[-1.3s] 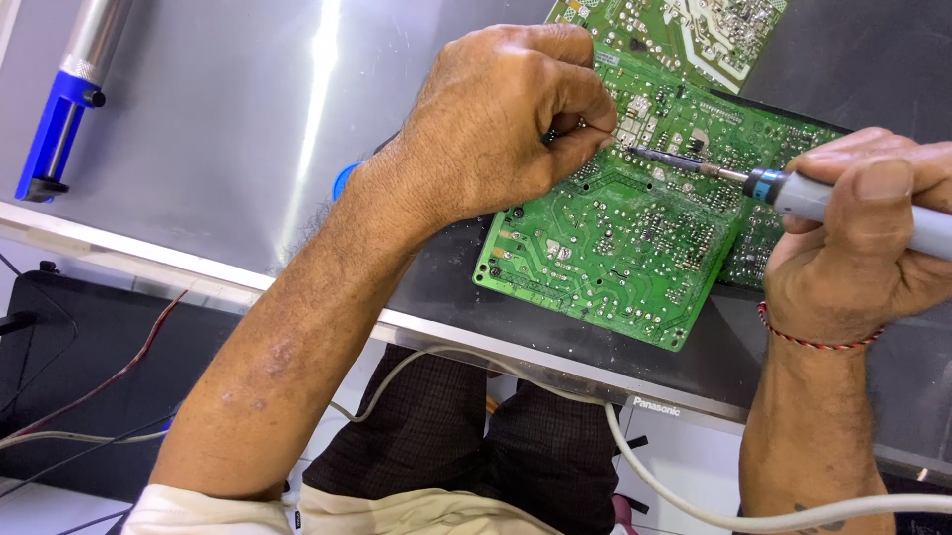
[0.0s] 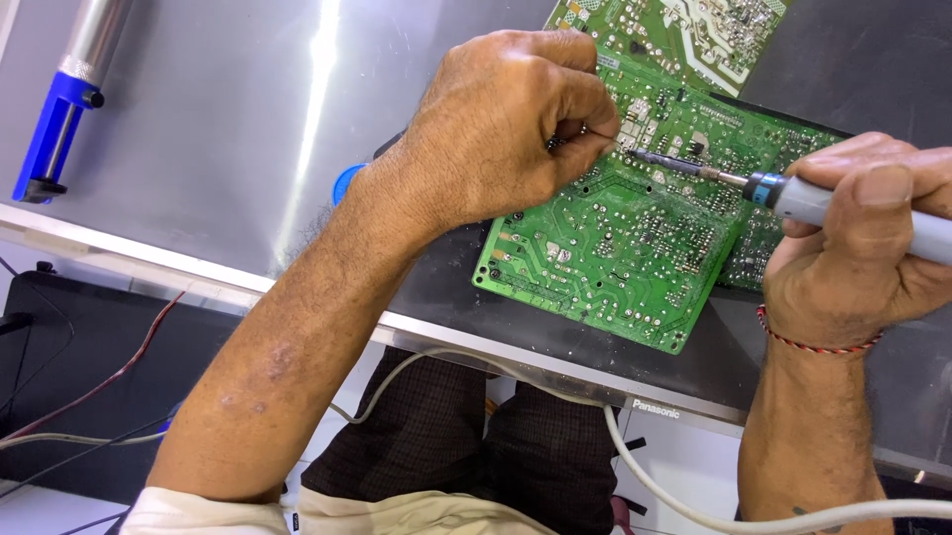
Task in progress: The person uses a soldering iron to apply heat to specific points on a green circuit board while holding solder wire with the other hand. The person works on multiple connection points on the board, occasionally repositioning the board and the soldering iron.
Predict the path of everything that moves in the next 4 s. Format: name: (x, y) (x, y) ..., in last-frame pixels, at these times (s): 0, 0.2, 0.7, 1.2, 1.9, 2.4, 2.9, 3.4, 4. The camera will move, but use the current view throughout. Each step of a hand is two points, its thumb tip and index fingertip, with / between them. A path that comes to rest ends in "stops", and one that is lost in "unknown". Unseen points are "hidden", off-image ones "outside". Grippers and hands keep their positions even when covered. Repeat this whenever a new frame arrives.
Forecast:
right hand: (877, 172)/(833, 190) (881, 176)/(831, 192) (882, 178)/(829, 191) (885, 177)/(832, 193) (888, 175)/(832, 193) (897, 179)/(833, 192) (884, 178)/(834, 189) (880, 174)/(830, 186) (879, 170)/(831, 186)

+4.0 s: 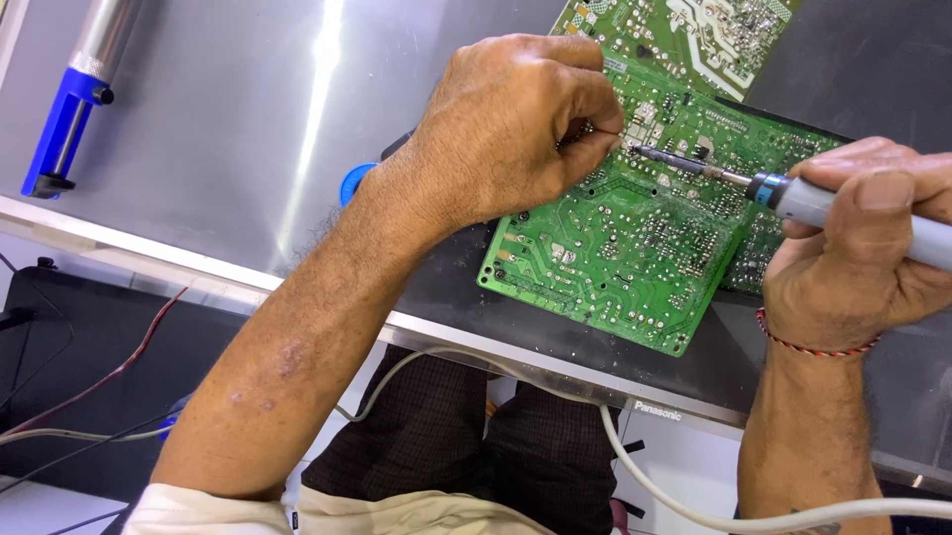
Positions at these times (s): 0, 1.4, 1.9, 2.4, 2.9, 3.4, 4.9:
grey soldering iron: (799, 198) (880, 184) (850, 188) (838, 189) (827, 189) (823, 194) (803, 198)
thin solder wire: (614, 135) hidden (650, 104) (651, 113) stops
right hand: (885, 176)/(837, 192) outside/(896, 162) (951, 154)/(877, 177) outside/(876, 187) (932, 160)/(868, 191) (919, 165)/(859, 192) (882, 172)/(837, 202)

